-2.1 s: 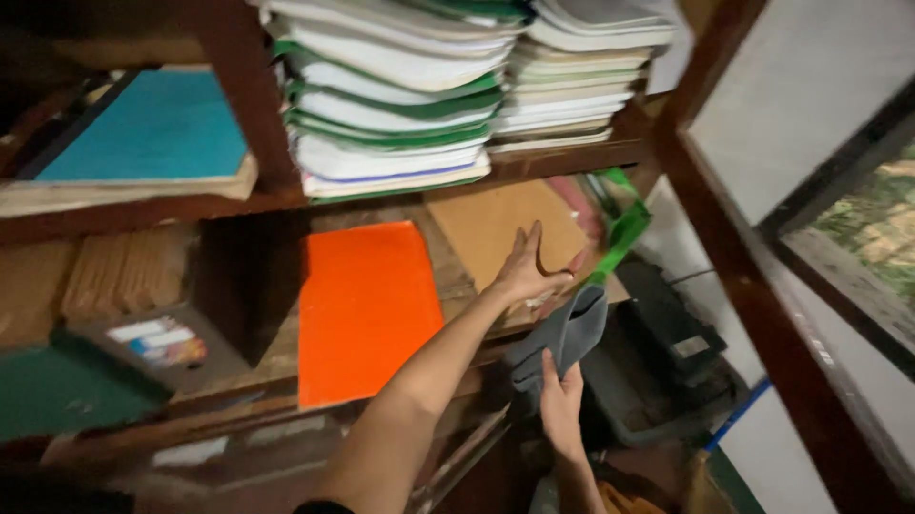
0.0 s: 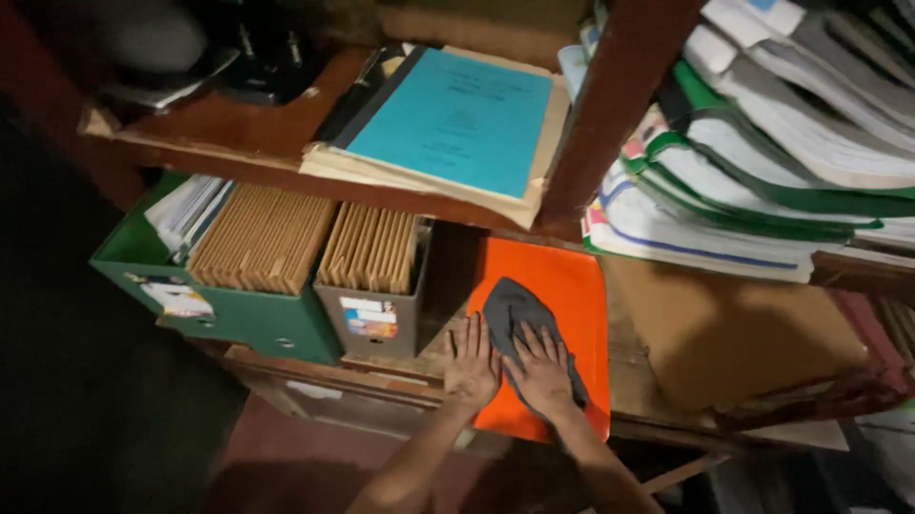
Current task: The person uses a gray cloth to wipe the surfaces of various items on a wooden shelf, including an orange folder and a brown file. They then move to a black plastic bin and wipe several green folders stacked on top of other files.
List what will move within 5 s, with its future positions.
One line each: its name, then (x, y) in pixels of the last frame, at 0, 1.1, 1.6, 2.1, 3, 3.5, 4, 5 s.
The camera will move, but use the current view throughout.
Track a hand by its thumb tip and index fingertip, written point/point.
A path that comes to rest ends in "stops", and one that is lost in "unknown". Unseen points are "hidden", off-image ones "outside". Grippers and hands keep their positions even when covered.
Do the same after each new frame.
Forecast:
gray cloth: (523, 326) (574, 296) (539, 373) (537, 343) (523, 331) (511, 299) (519, 274) (527, 367)
orange folder: (550, 321) (535, 339) (540, 315) (540, 328) (540, 326) (543, 333) (539, 339) (539, 323)
right hand: (506, 353)/(519, 336) (553, 320)/(567, 308) (526, 414)/(533, 390) (522, 367)/(533, 353) (495, 363)/(511, 342) (488, 323)/(501, 304) (488, 276)/(501, 261) (498, 412)/(518, 373)

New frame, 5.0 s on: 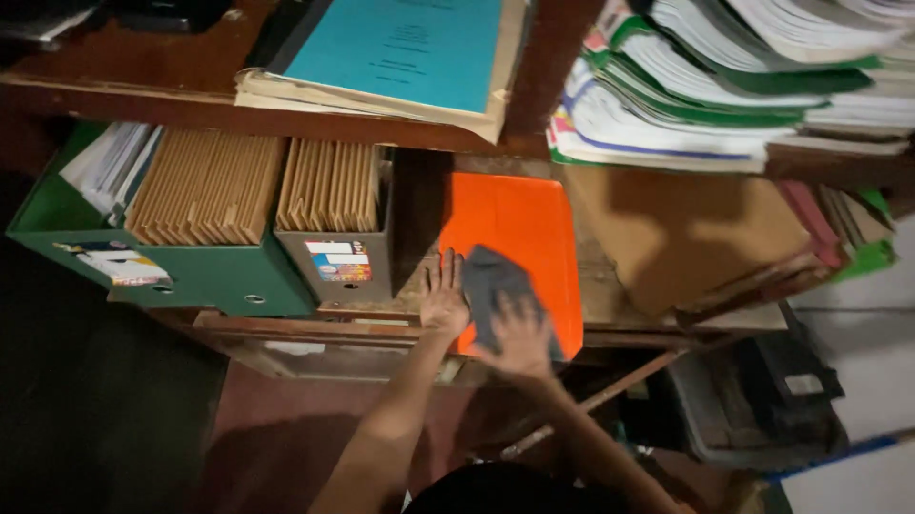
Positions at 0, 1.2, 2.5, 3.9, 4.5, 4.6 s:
gray cloth: (503, 297) (571, 371) (456, 222) (562, 296) (703, 336) (718, 339)
orange folder: (512, 254) (534, 297) (525, 225) (523, 274) (651, 279) (651, 279)
left hand: (464, 288)/(457, 258) (466, 277)/(467, 263) (463, 284)/(444, 259) (509, 364)/(510, 310) (613, 317)/(620, 281) (674, 309)/(708, 265)
right hand: (478, 343)/(494, 304) (588, 363)/(590, 350) (429, 226)/(441, 211) (552, 315)/(564, 296) (724, 344)/(724, 346) (739, 352)/(741, 346)

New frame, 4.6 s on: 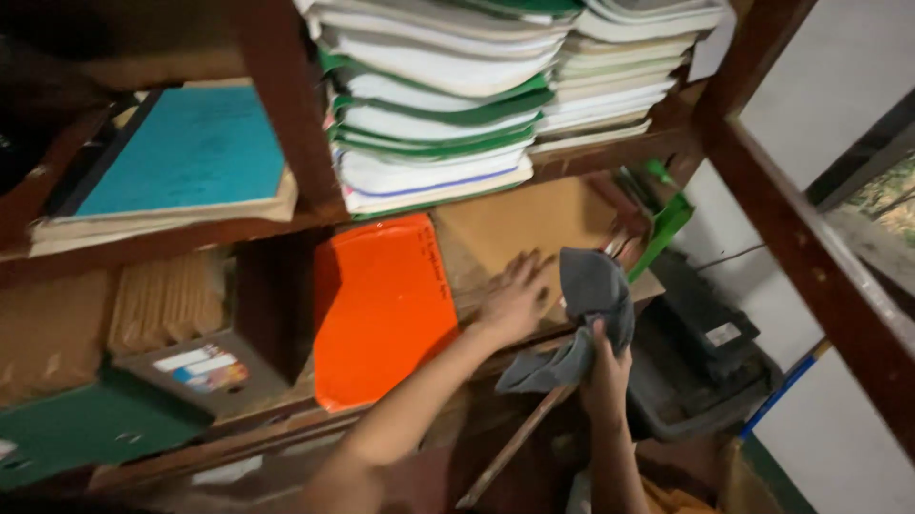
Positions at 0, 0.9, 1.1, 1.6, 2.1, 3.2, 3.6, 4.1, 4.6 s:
gray cloth: (586, 317) (539, 339) (532, 341) (496, 318) (426, 320) (458, 335) (487, 363) (503, 478) outside
orange folder: (382, 307) (382, 307) (382, 307) (382, 307) (382, 307) (340, 322) (330, 325) outside outside
brown test paper envelope: (526, 231) (472, 262) (425, 282) (393, 308) (384, 309) (397, 334) (410, 355) (407, 430) outside
left hand: (548, 305)/(557, 257) (458, 289)/(462, 265) (397, 331)/(383, 310) (337, 381)/(322, 378) (361, 366)/(337, 352) (363, 398)/(332, 381) (376, 416)/(362, 398) outside/(351, 495) outside
right hand: (603, 322)/(608, 315) (535, 372)/(553, 331) (545, 338)/(550, 329) (481, 309)/(502, 299) (414, 348)/(415, 320) (449, 361)/(449, 329) (473, 369)/(492, 341) (484, 475)/(506, 438) outside

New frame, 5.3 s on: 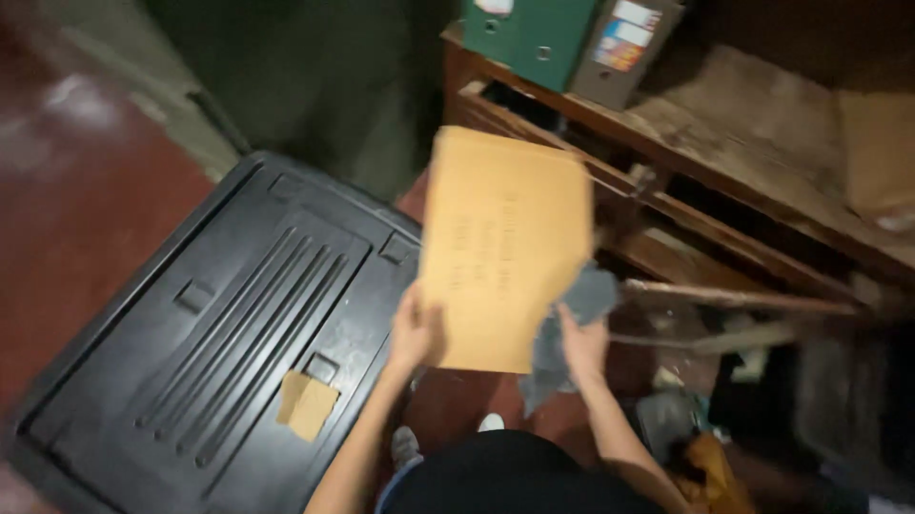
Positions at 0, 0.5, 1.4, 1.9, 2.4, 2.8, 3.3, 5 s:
gray cloth: (569, 326) (400, 237) (273, 332) hidden hidden hidden hidden hidden
orange folder: (400, 166) (297, 180) (329, 166) stops
brown test paper envelope: (503, 250) (298, 288) (253, 269) hidden hidden hidden hidden hidden
stack of brown and red envelopes: (879, 157) (879, 157) (879, 157) (879, 157) (879, 157) (911, 145) (879, 149) (731, 158)
left hand: (440, 301)/(423, 280) (312, 371)/(292, 361) (355, 325)/(318, 278) (648, 283)/(654, 230) (745, 242)/(773, 196) (762, 169)/(789, 129) (891, 90)/(860, 84) (752, 93)/(705, 124)
right hand: (558, 302)/(567, 309) (428, 290)/(426, 258) (472, 307)/(504, 262) (741, 287)/(817, 279) outside outside outside (855, 163)/(825, 152)

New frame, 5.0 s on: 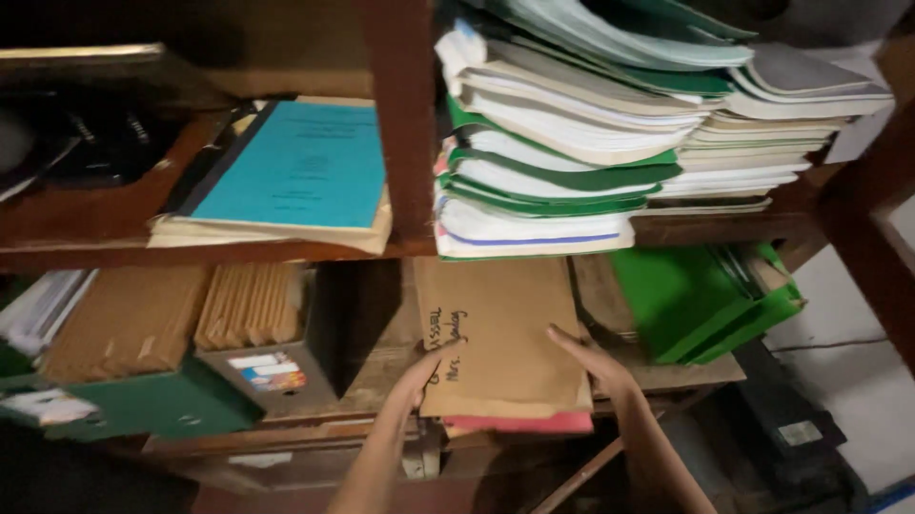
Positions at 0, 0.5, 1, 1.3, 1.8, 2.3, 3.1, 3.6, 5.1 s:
stack of brown and red envelopes: (500, 340) (487, 437) outside outside outside outside hidden hidden hidden
green folder with white cover page: (686, 300) (686, 300) (686, 300) (686, 300) (686, 300) (686, 300) (686, 300) (686, 300) (609, 285)
left hand: (466, 330)/(453, 346) (437, 483)/(418, 455) outside outside outside outside outside outside (594, 252)/(576, 263)
right hand: (591, 342)/(564, 330) (558, 472)/(549, 448) outside outside outside outside outside outside/(654, 503) (599, 327)/(622, 296)

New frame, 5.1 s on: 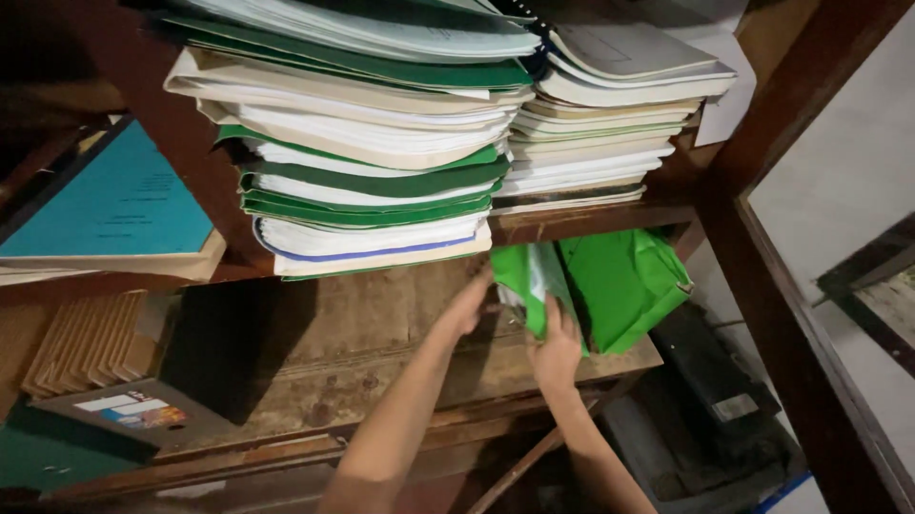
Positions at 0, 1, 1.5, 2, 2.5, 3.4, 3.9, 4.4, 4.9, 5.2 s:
green folder with white cover page: (532, 286) (509, 304) (487, 308) (449, 458) outside hidden hidden hidden hidden hidden
left hand: (510, 253)/(502, 263) (473, 285)/(462, 297) (452, 334)/(456, 334) outside/(408, 485) outside outside unknown
right hand: (531, 328)/(550, 294) (550, 311)/(565, 323) (535, 326)/(533, 348) (533, 482)/(534, 490) outside outside outside outside outside outside

